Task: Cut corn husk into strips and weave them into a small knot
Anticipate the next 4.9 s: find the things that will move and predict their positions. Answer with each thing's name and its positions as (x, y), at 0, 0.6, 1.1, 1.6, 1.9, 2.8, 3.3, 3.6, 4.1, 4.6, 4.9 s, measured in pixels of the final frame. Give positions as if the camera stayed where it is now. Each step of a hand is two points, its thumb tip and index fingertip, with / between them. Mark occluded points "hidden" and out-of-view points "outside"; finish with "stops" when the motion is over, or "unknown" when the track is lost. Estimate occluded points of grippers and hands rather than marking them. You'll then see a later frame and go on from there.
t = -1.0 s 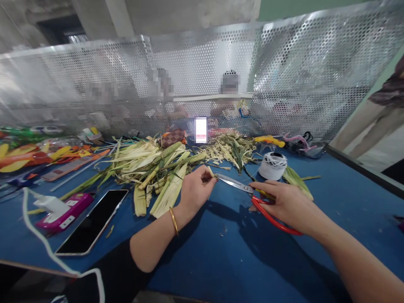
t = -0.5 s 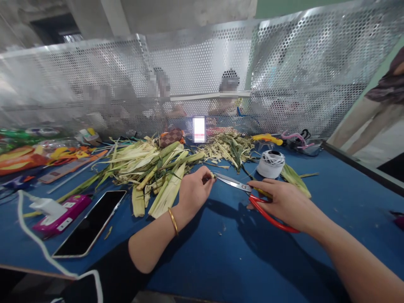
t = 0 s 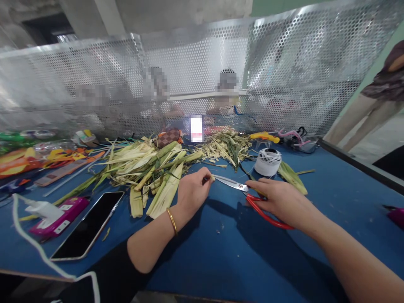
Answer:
red and yellow handled scissors: (252, 194) (256, 195) (254, 199) (255, 197) (257, 188) (249, 195) (247, 196) (249, 197) (247, 198) (247, 199) (248, 204)
small woven husk knot: (208, 178) (214, 179) (216, 185) (218, 187) (217, 181) (209, 174) (210, 175) (210, 174) (210, 173) (212, 174) (216, 174)
left hand: (210, 180)/(210, 183) (217, 177)/(217, 177) (219, 183)/(223, 184) (221, 181)/(223, 185) (219, 180)/(218, 177) (206, 171)/(204, 169) (208, 172)/(206, 171) (208, 172)/(205, 169) (208, 171)/(206, 169) (212, 174)/(210, 168) (218, 177)/(215, 172)
right hand: (250, 198)/(244, 188) (246, 198)/(243, 182) (245, 206)/(240, 194) (246, 201)/(245, 194) (245, 193)/(242, 182) (240, 199)/(238, 186) (239, 199)/(238, 184) (237, 200)/(236, 188) (236, 201)/(236, 193) (247, 201)/(246, 191) (251, 202)/(251, 201)

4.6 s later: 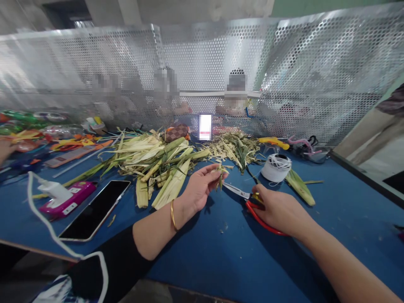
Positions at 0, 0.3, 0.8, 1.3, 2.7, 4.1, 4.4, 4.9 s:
red and yellow handled scissors: (254, 202) (254, 207) (256, 213) stops
small woven husk knot: (221, 173) (226, 173) (227, 181) (235, 188) (235, 181) (233, 184) (228, 183) (228, 181)
left hand: (221, 173)/(219, 166) (228, 177)/(224, 172) (235, 187)/(229, 186) (237, 191)/(234, 195) (234, 185)/(231, 185) (237, 185)/(233, 188) (232, 178)/(228, 182) (235, 182)/(227, 186)
right hand: (253, 204)/(252, 194) (257, 206)/(257, 204) (226, 180)/(230, 184) (233, 181)/(238, 190) (236, 176)/(240, 184) (239, 176)/(239, 179) (228, 190)/(231, 194) (227, 186)/(234, 193)

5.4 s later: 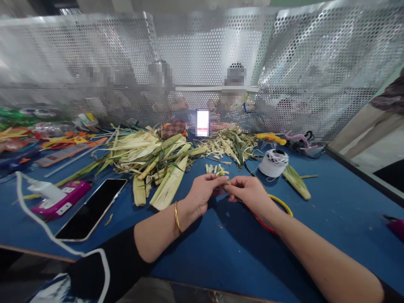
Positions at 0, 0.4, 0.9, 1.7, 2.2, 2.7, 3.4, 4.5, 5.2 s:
small woven husk knot: (223, 177) (224, 179) (224, 179) (227, 180) (226, 181) (224, 179) (231, 186) (226, 179) (231, 183)
left hand: (231, 178)/(223, 183) (231, 176)/(223, 182) (232, 174)/(223, 181) (233, 179)/(227, 180) (233, 179)/(227, 183) (233, 179)/(226, 183) (235, 196)/(231, 201) (232, 182)/(227, 187) (234, 193)/(232, 198)
right hand: (220, 188)/(228, 191) (224, 185)/(231, 187) (223, 186)/(230, 191) (230, 183)/(235, 187) (231, 187)/(235, 189) (225, 186)/(234, 193) (228, 184)/(234, 190) (226, 191)/(232, 198) (229, 183)/(234, 187)

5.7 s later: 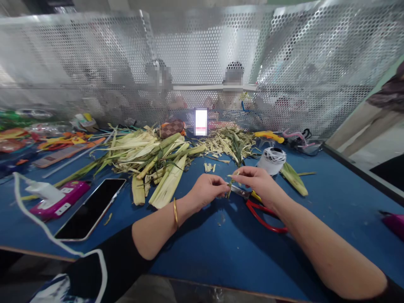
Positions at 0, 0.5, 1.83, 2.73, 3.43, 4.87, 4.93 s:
wide green corn husk: (167, 185) (167, 185) (197, 170) (220, 180) (224, 177) (227, 172) (227, 172)
pale narrow corn husk: hidden hidden hidden (206, 184) (201, 177) (203, 179) (202, 180)
left hand: (234, 187)/(229, 194) (215, 171)/(218, 172) (191, 156)/(190, 158) (217, 172)/(219, 167) (222, 175)/(220, 170) (218, 171)/(217, 172) (218, 171)/(217, 172)
right hand: (231, 176)/(236, 181) (251, 152)/(246, 156) (227, 181)/(227, 186) (225, 173)/(221, 179) (228, 178)/(238, 178) (237, 168)/(239, 169) (236, 169)/(240, 167)

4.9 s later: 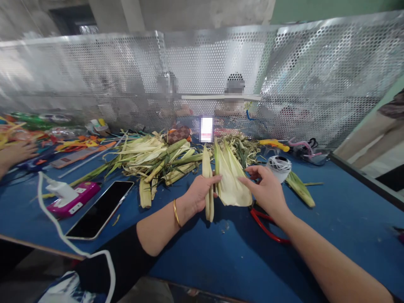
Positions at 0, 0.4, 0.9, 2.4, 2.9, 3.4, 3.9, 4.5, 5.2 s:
wide green corn husk: (232, 178) (234, 176) hidden (173, 185) stops
pale narrow corn husk: (208, 185) (207, 184) (218, 181) (219, 167) (223, 166) (226, 162) (228, 162) (200, 151) (219, 167)
thin pale husk strip: hidden hidden hidden hidden hidden hidden (240, 142) (228, 178) (257, 171)
left hand: (223, 178)/(222, 178) (221, 172)/(221, 176) (208, 154)/(231, 163) (233, 186)/(233, 181) (231, 183)/(230, 181) (225, 178)/(226, 179) (229, 175)/(227, 179) (208, 162)/(207, 164) (223, 176)/(219, 181)

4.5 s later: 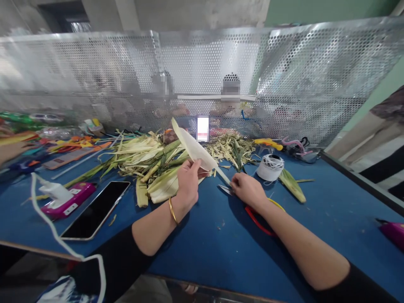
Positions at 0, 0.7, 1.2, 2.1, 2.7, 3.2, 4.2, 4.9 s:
red and yellow handled scissors: (252, 209) (252, 209) (252, 209) (249, 199) (246, 184) (245, 193) (246, 191) (242, 199)
pale narrow corn husk: (196, 150) (214, 165) (228, 183) (213, 170) (206, 160) (213, 164) (214, 165) (213, 168)
thin pale husk strip: (223, 176) (250, 168) stops
left hand: (203, 161)/(202, 163) (218, 174)/(214, 179) (234, 189)/(230, 185) (208, 167)/(209, 174) (199, 160)/(199, 164) (205, 164)/(205, 170) (209, 165)/(210, 172) (208, 166)/(208, 173)
right hand: (233, 182)/(233, 186) (246, 175)/(254, 182) (236, 184)/(242, 193) (257, 205)/(247, 194) (237, 187)/(236, 177) (230, 192)/(229, 186) (232, 191)/(232, 188) (241, 199)/(244, 194)

